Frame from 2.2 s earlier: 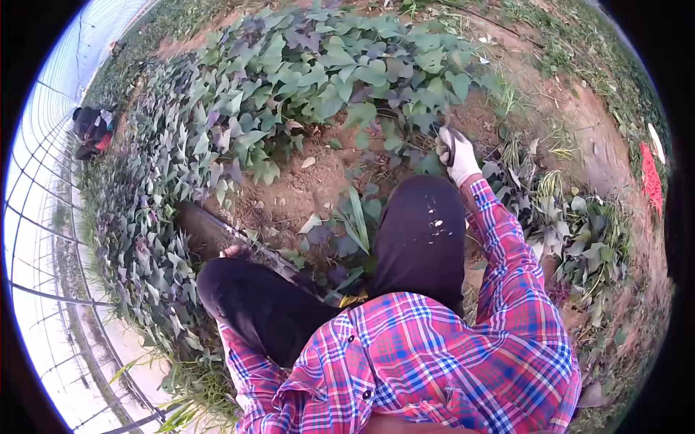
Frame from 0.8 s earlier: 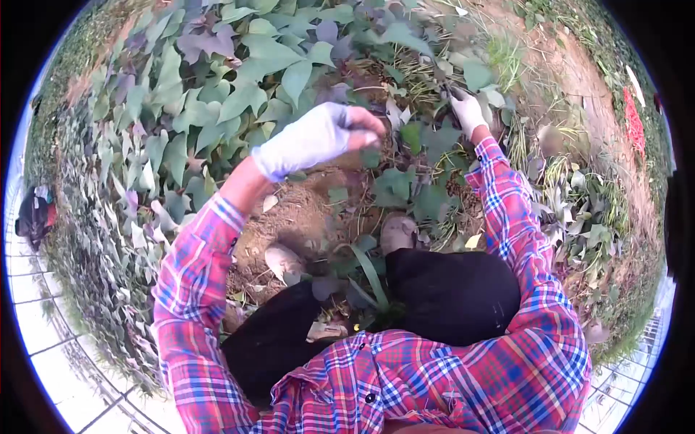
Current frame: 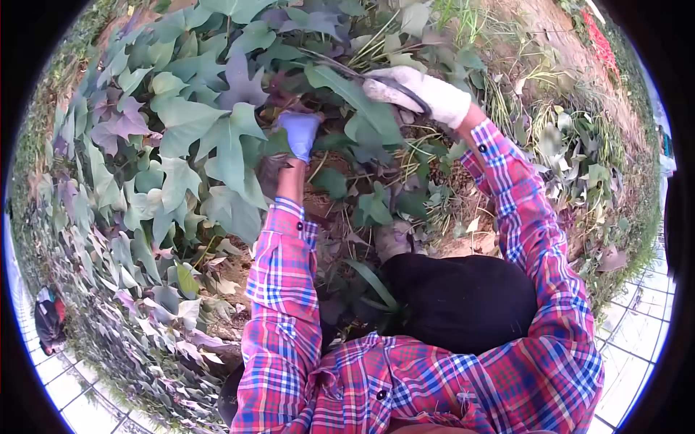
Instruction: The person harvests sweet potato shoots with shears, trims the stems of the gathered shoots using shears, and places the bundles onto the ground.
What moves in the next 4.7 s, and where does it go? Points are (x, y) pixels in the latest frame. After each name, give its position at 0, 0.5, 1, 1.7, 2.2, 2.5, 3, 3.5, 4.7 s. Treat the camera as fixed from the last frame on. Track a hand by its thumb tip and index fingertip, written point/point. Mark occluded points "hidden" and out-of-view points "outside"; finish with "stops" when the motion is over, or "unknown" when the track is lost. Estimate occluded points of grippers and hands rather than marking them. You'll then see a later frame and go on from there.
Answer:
dark metal shears: (375, 82) (391, 107) (386, 98) (400, 99) (409, 102) (428, 102) (343, 135) (373, 72) (349, 107)
bunch of leafy sweet potato shoots: (320, 114) (330, 123) (335, 128) (154, 326) (183, 171) (171, 211) (204, 208) (240, 143) (239, 151)
left hand: (329, 114)/(317, 116) (329, 118)/(321, 105) (336, 117)/(332, 106) (82, 351)/(57, 291) (240, 111)/(234, 98) (207, 193)/(202, 188) (281, 159)/(280, 143) (279, 75)/(275, 72) (299, 92)/(293, 81)
right hand: (373, 93)/(366, 88) (391, 113)/(404, 130) (377, 106)/(380, 119) (430, 86)/(363, 113) (396, 105)/(383, 95) (417, 91)/(397, 92) (352, 125)/(337, 153) (379, 56)/(358, 82) (341, 95)/(341, 120)

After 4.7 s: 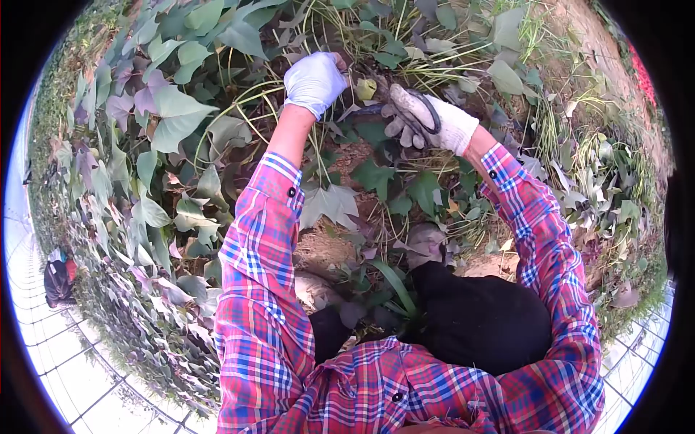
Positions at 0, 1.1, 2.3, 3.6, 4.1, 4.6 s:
dark metal shears: (402, 104) (416, 133) (457, 132) (445, 125) (447, 126) (439, 120)
bunch of leafy sweet potato shoots: (277, 136) (162, 153) (324, 152) (327, 167) (329, 173) (331, 178)
left hand: (348, 80)/(343, 68) (83, 178)/(78, 157) (330, 90)/(339, 62) (339, 107)/(349, 90) (340, 105)/(346, 101) (343, 107)/(349, 102)
right hand: (396, 91)/(390, 116) (407, 128)/(402, 145) (449, 123)/(436, 131) (451, 113)/(426, 125) (449, 117)/(432, 132) (436, 110)/(423, 123)

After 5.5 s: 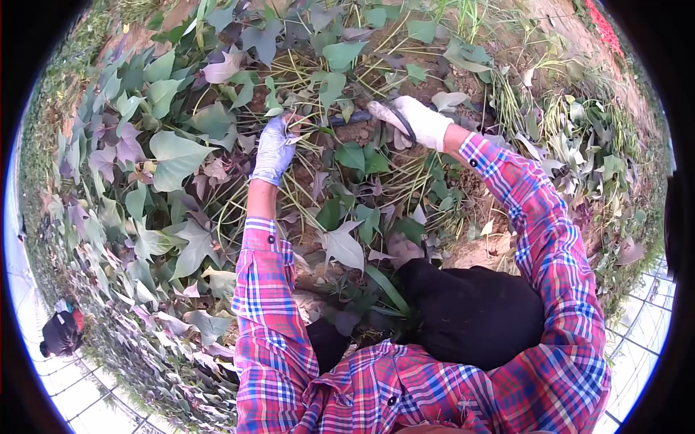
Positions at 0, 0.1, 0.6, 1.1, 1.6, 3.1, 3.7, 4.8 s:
dark metal shears: (389, 112) (392, 116) (363, 61) (412, 80) (437, 91) (383, 90) (350, 103) (398, 101)
bunch of leafy sweet potato shoots: (302, 193) (303, 195) (301, 197) (317, 219) (379, 197) (307, 226) (344, 205) (328, 167)
left hand: (299, 124)/(304, 121) (299, 125)/(304, 120) (296, 126)/(303, 122) (310, 153)/(312, 139) (385, 133)/(387, 113) (287, 149)/(266, 112) (327, 142)/(313, 123) (307, 96)/(312, 84)
right hand: (371, 109)/(385, 126) (376, 112)/(386, 132) (367, 62)/(365, 46) (418, 92)/(418, 76) (436, 112)/(446, 89) (379, 72)/(365, 92) (369, 77)/(338, 101) (416, 86)/(378, 115)

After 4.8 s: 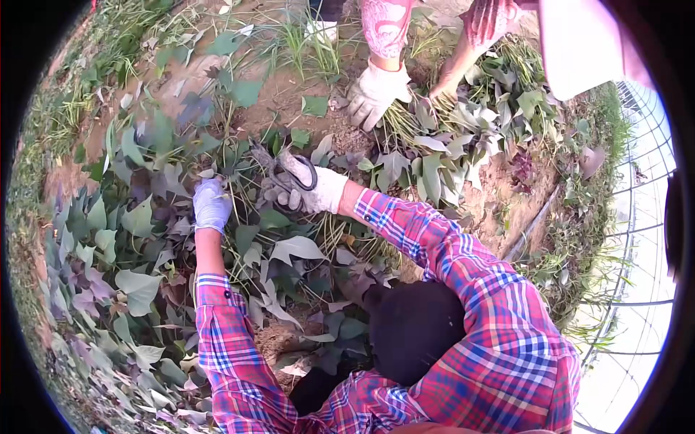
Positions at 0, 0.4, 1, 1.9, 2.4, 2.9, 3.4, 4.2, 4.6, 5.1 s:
dark metal shears: (280, 171) (279, 177) (269, 351) (339, 371) (298, 184) (468, 137) (295, 176) (246, 178) (244, 178) (236, 183)
bunch of leafy sweet potato shoots: (261, 244) (276, 276) (288, 352) (348, 366) (270, 370) (275, 314) (269, 329) (232, 226) (226, 235) (230, 222)
left hand: (218, 191)/(219, 178) (224, 236)/(223, 226) (174, 335)/(182, 323) (283, 387)/(278, 361) (197, 342)/(185, 334) (215, 261)/(197, 250) (216, 298)/(194, 280) (198, 184)/(196, 185) (195, 193)/(193, 188) (199, 165)/(201, 162)
right hand: (288, 152)/(271, 190) (280, 156)/(268, 190) (307, 382)/(273, 333) (379, 369)/(349, 344) (297, 175)/(284, 199) (467, 120)/(447, 129) (290, 184)/(297, 182) (240, 160)/(239, 193) (227, 149)/(216, 187) (231, 152)/(225, 198)

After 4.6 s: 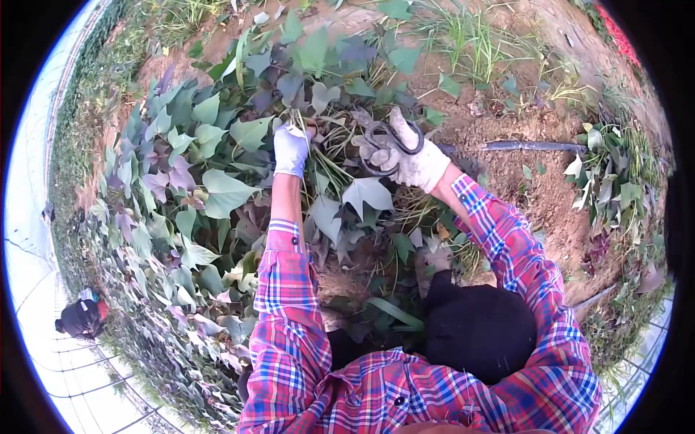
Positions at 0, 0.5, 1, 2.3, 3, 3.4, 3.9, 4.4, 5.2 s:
dark metal shears: (380, 139) (369, 140) (366, 145) (371, 183) (357, 243) (293, 173) (293, 174) (267, 209) (246, 176)
bunch of leafy sweet potato shoots: (329, 179) (337, 169) (331, 173) (235, 232) (285, 353) (308, 275) (296, 297) (251, 300) (251, 302)
left hand: (315, 129)/(315, 124) (329, 106)/(331, 103) (325, 110)/(320, 108) (179, 186)/(176, 183) (261, 314)/(252, 293) (272, 246)/(266, 242) (263, 276)/(254, 265) (204, 283)/(205, 277) (206, 285)/(205, 279)
right hand: (377, 107)/(347, 134) (377, 110)/(350, 147) (370, 116)/(353, 150) (366, 177)/(357, 196) (340, 246)/(356, 247) (280, 186)/(302, 180) (283, 180)/(302, 183) (259, 214)/(276, 211) (239, 181)/(252, 182)

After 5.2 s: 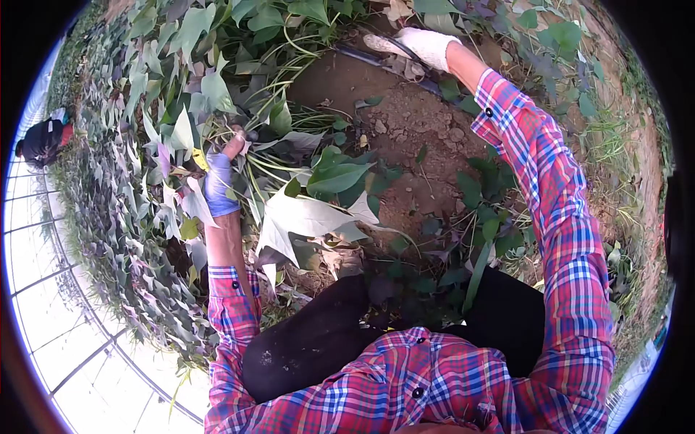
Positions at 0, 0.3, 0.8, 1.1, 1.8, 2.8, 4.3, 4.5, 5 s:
dark metal shears: (393, 48) (379, 41) (379, 142) (410, 141) (528, 393) hidden outside (530, 361) (401, 199)
bunch of leafy sweet potato shoots: (285, 187) (289, 194) (338, 281) (361, 301) (452, 413) outside (360, 423) (230, 371) (280, 213)
left hand: (238, 134)/(237, 125) (246, 137)/(244, 127) (347, 257)/(341, 242) (371, 291)/(366, 271) outside/(470, 431) unknown
right hand: (383, 45)/(391, 58) (373, 43)/(383, 57) (359, 125)/(369, 131) (388, 141)/(387, 130) (482, 398)/(529, 391) unknown

